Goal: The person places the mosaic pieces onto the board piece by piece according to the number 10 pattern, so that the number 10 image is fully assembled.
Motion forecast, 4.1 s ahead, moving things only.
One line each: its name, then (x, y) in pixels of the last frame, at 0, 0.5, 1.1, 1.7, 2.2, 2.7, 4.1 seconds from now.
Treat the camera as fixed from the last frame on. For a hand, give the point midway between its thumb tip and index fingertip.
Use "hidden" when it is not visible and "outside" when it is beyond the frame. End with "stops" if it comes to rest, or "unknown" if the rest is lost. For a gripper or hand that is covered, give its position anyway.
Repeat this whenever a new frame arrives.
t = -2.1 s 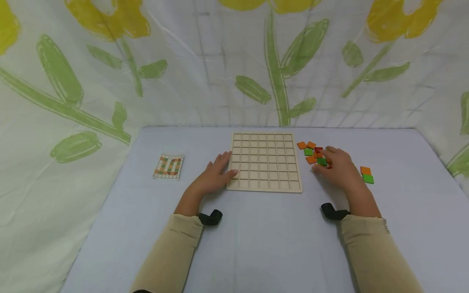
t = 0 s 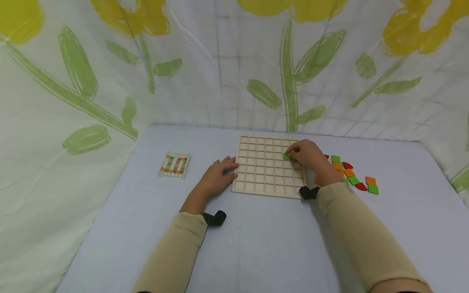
orange square tile: (317, 166) (317, 166) (316, 167) (317, 169) (298, 158) (279, 149) (278, 149)
right hand: (285, 153) (317, 153) (314, 165) (314, 170) (294, 157) (276, 146) (321, 160)

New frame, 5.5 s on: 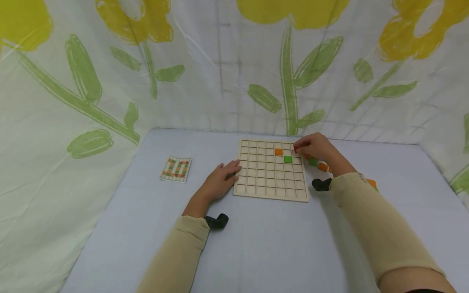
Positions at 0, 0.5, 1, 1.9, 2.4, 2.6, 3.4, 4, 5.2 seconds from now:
red quarter-circle tile: (296, 148) (286, 151) stops
orange square tile: hidden hidden hidden (318, 155) (321, 155) (322, 156) (293, 161) (289, 167) (289, 167)
right hand: (293, 148) (283, 151) (285, 150) (315, 154) (316, 156) (318, 157) (291, 160) (287, 164) (317, 161)

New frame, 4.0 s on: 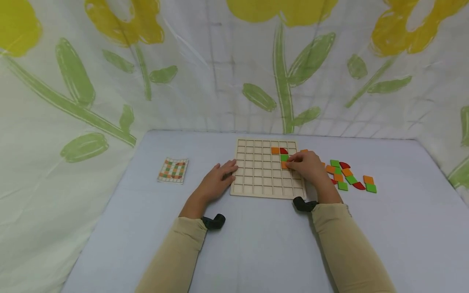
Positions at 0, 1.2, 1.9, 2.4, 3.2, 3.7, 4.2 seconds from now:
green square tile: (310, 160) (310, 160) (310, 160) (309, 159) (290, 167) (287, 171) (286, 174)
right hand: (284, 163) (313, 158) (309, 160) (307, 159) (286, 166) (284, 169) (283, 172)

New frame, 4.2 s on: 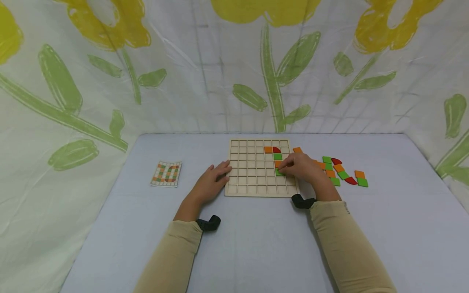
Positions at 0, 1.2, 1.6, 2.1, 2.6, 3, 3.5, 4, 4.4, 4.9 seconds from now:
red quarter-circle tile: (323, 179) (323, 179) (320, 175) (310, 167) (285, 174) (279, 179) stops
right hand: (276, 171) (318, 162) (315, 178) (306, 170) (282, 173) (279, 179) (279, 179) (284, 160) (292, 154) (292, 159)

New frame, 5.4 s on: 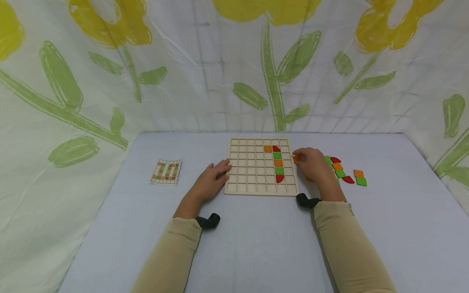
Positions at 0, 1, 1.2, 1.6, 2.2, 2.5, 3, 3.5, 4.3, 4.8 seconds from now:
orange square tile: (298, 158) (291, 160) (288, 162) (279, 163) (269, 173) (270, 176) stops
right hand: (292, 158) (285, 159) (283, 160) (274, 164) (265, 175) (265, 177) (268, 177) (286, 165) (310, 152) (315, 157)

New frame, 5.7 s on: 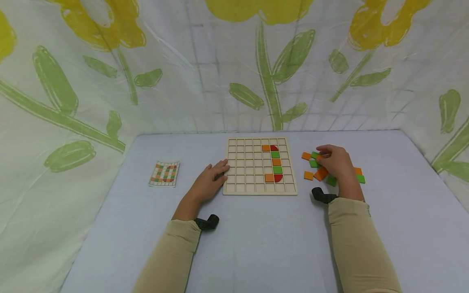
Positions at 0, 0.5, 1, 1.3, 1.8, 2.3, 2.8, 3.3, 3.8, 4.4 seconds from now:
orange square tile: (324, 155) (323, 157) (310, 155) (291, 157) (267, 160) (258, 162) stops
red quarter-circle tile: (324, 158) (324, 158) (324, 158) (324, 158) (324, 158) (324, 158) (324, 158) (320, 156) (320, 159) (312, 156)
right hand: (314, 155) (316, 156) (305, 155) (288, 158) (265, 159) (255, 161) (281, 153) (317, 155) (317, 160) (308, 157)

